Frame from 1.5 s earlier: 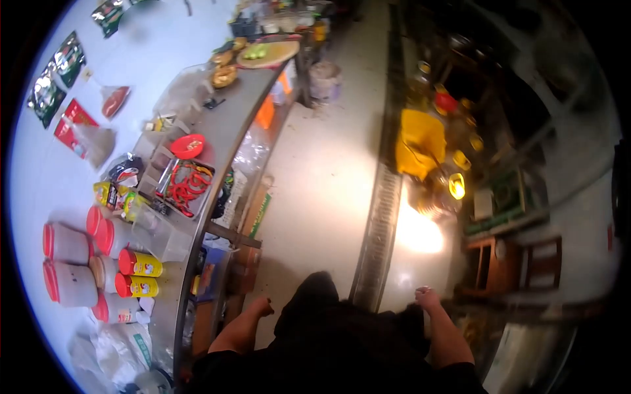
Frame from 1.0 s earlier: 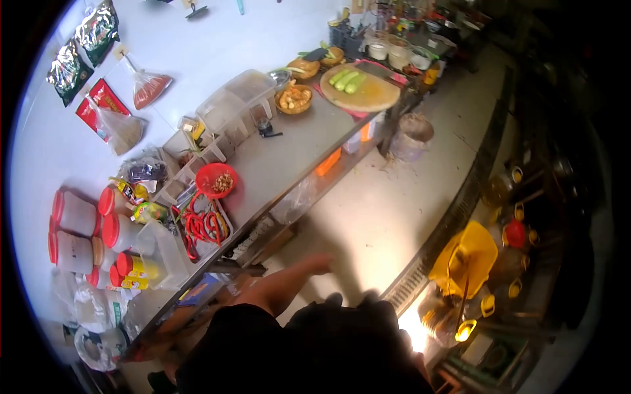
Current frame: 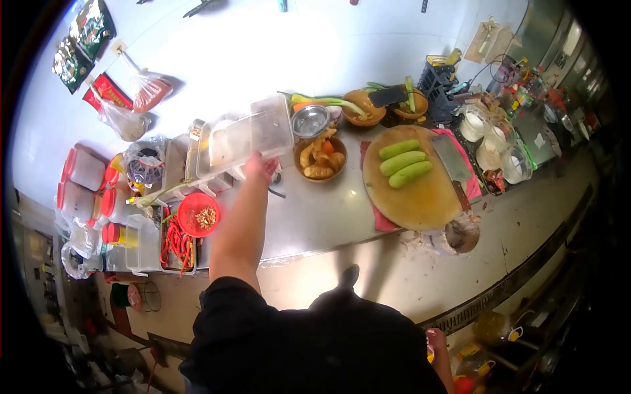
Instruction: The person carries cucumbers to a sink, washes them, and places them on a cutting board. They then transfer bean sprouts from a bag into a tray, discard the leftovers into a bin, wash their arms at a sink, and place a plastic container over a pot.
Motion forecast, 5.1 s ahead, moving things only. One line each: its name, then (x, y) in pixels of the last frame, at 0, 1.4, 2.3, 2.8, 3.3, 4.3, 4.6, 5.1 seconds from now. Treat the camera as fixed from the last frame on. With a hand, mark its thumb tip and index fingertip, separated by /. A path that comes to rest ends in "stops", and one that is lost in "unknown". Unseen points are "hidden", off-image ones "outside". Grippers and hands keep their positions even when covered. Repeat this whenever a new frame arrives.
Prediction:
clear rectangular plastic container: (246, 136) (557, 280) (608, 263) hidden hidden hidden hidden hidden
left hand: (258, 149)/(266, 156) (540, 253)/(534, 252) (558, 213)/(555, 211) (578, 212)/(577, 210) (582, 217)/(580, 215) (587, 219)/(586, 217) (592, 225)/(591, 225) (591, 225)/(590, 225)
right hand: (426, 334)/(427, 332) (548, 309)/(547, 307) (602, 276)/(601, 275) unknown

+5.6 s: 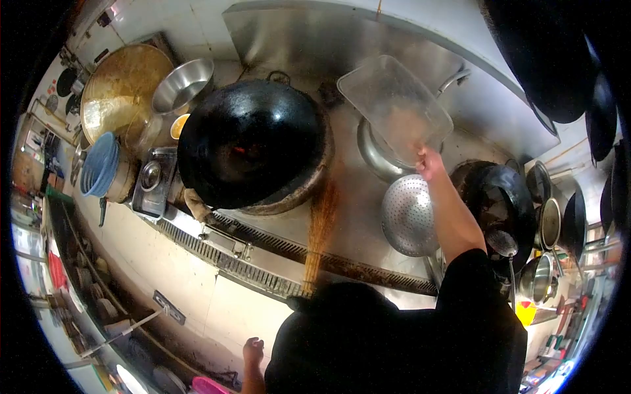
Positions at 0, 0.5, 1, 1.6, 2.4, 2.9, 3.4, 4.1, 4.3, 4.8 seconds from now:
clear rectangular plastic container: (395, 107) (425, 153) (413, 155) (440, 145) (437, 135) (418, 123) (396, 111) (452, 167) (450, 176) (443, 165)
right hand: (419, 152)/(415, 145) (454, 187)/(457, 182) (459, 195)/(467, 176) (451, 190)/(451, 188) (439, 178)/(439, 174) (430, 161)/(428, 160) (423, 147)/(422, 145) (478, 199)/(474, 202) (482, 210)/(480, 209) (476, 220)/(484, 204)

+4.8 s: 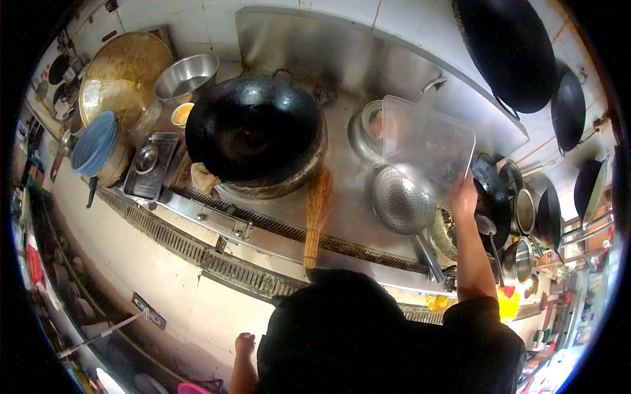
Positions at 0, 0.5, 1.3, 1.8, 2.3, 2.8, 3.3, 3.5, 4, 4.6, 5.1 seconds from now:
clear rectangular plastic container: (428, 141) (454, 160) (433, 87) (432, 181) (437, 316) (449, 391) outside outside outside outside outside
left hand: (254, 337)/(249, 334) (250, 331)/(246, 328) (257, 337)/(254, 336) (237, 330)/(235, 329) (240, 305)/(240, 301) (361, 338)/(358, 333) (428, 342)/(425, 338) (460, 332)/(459, 327) (512, 345)/(511, 343) (518, 359)/(517, 357) (510, 382)/(509, 383)
right hand: (459, 183)/(464, 170) (469, 197)/(469, 193) (450, 119)/(446, 119) (449, 229)/(448, 224) (443, 362)/(444, 352) outside outside outside outside outside outside

